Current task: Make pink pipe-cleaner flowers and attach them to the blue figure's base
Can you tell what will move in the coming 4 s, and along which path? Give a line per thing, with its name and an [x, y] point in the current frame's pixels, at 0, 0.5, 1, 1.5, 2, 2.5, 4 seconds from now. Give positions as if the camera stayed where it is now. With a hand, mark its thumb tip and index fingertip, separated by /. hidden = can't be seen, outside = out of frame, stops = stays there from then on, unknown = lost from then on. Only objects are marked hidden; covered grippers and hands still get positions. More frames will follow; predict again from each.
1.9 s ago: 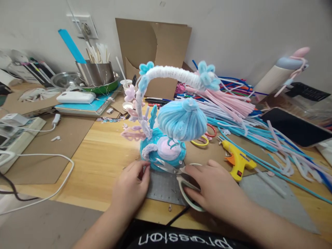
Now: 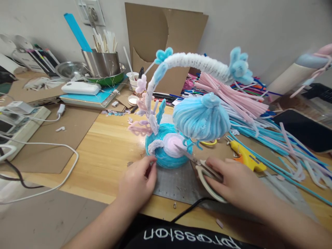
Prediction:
pale green-handled scissors: [203, 169] [212, 156] [209, 153] [197, 180] [195, 178] [192, 173] [202, 190]
left hand: [154, 165]/[157, 159] [153, 176]/[161, 159] [161, 148]/[162, 140] [161, 141]/[161, 137] [161, 140]/[160, 137] [161, 141]/[161, 138] [157, 147]/[162, 144]
right hand: [205, 174]/[211, 175] [211, 156]/[217, 158] [209, 158]/[212, 155] [200, 165]/[189, 181] [197, 163]/[191, 182] [192, 161]/[187, 176] [192, 168]/[194, 198]

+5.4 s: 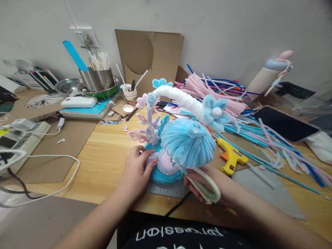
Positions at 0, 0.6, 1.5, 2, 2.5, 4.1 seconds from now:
pale green-handled scissors: [201, 183] [203, 174] [180, 171] [173, 178] [175, 180] [194, 151]
blue pipe-cleaner figure with white arch: [174, 138] [170, 134] [170, 132] [172, 136] [172, 137] [172, 132]
left hand: [154, 160]/[155, 155] [148, 144]/[153, 140] [155, 145]/[154, 145] [157, 152]/[156, 146] [159, 147]/[159, 146] [155, 152]/[157, 147]
right hand: [181, 169]/[186, 184] [188, 162]/[192, 179] [175, 159]/[172, 177] [172, 169]/[167, 179] [166, 169]/[169, 183] [194, 141]/[196, 138]

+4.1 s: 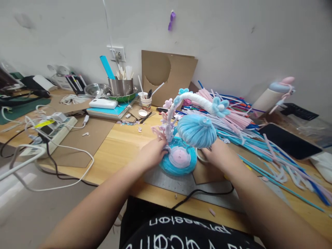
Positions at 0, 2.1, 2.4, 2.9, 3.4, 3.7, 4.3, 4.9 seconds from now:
pale green-handled scissors: [201, 155] [212, 153] stops
blue pipe-cleaner figure with white arch: [183, 135] [182, 138] [184, 139] [183, 135] [184, 136] [185, 136] stops
left hand: [167, 151]/[168, 147] [168, 146]/[162, 156] [148, 153]/[150, 159] [165, 186]/[171, 182] [169, 190]/[178, 175] [169, 193]/[178, 175] [168, 190]/[180, 178] [166, 190]/[179, 176]
right hand: [202, 145]/[204, 144] [168, 166]/[167, 148] [169, 165]/[167, 148] [163, 162]/[162, 162] [163, 161]/[163, 163] [162, 164]/[164, 166] [161, 161]/[163, 162] [158, 153]/[161, 153]

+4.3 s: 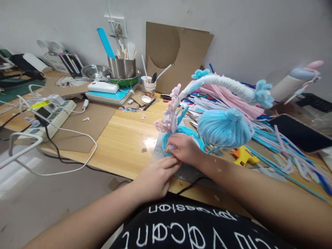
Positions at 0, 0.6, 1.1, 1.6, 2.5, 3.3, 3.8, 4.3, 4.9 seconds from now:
blue pipe-cleaner figure with white arch: [197, 126] [197, 124] [193, 124] [196, 125] [195, 125] [187, 122] [182, 119] [184, 120] [185, 117]
left hand: [173, 177]/[186, 166] [172, 177]/[186, 164] [170, 172]/[182, 161] [168, 172]/[183, 164] [167, 173]/[184, 162] [170, 164]/[176, 151] [170, 165]/[175, 150] [171, 168]/[176, 153] [173, 169]/[176, 152]
right hand: [166, 148]/[168, 150] [163, 140]/[166, 140] [167, 149]/[165, 148] [165, 142]/[169, 146] [168, 131]/[173, 137] [172, 142]/[169, 143] [172, 148]/[168, 148] [170, 143]/[172, 148] [170, 138]/[172, 142]

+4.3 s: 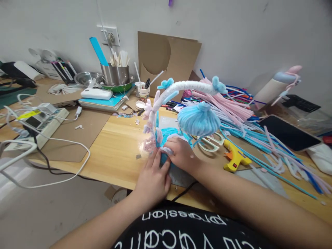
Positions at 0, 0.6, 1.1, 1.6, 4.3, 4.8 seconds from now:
pale green-handled scissors: [209, 140] [209, 140] [209, 140] [209, 140] hidden [219, 154]
left hand: [166, 174]/[170, 158] [167, 175]/[170, 157] [166, 173]/[171, 157] [165, 170]/[172, 156] [176, 148]/[176, 152] [169, 152]/[170, 152]
right hand: [164, 148]/[166, 154] [164, 143]/[167, 147] [165, 147]/[165, 144] [185, 156]/[172, 155] unknown

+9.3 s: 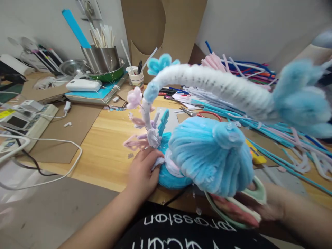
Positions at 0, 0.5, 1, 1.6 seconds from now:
pale green-handled scissors: [231, 201] [216, 197] [211, 195] [201, 189]
blue pipe-cleaner figure with white arch: [189, 142] [182, 137] stops
left hand: [158, 164]/[164, 159] [161, 158]/[163, 156] stops
right hand: [207, 173]/[219, 201] [211, 177]/[218, 179] [205, 175]/[208, 175] [201, 185]/[206, 184]

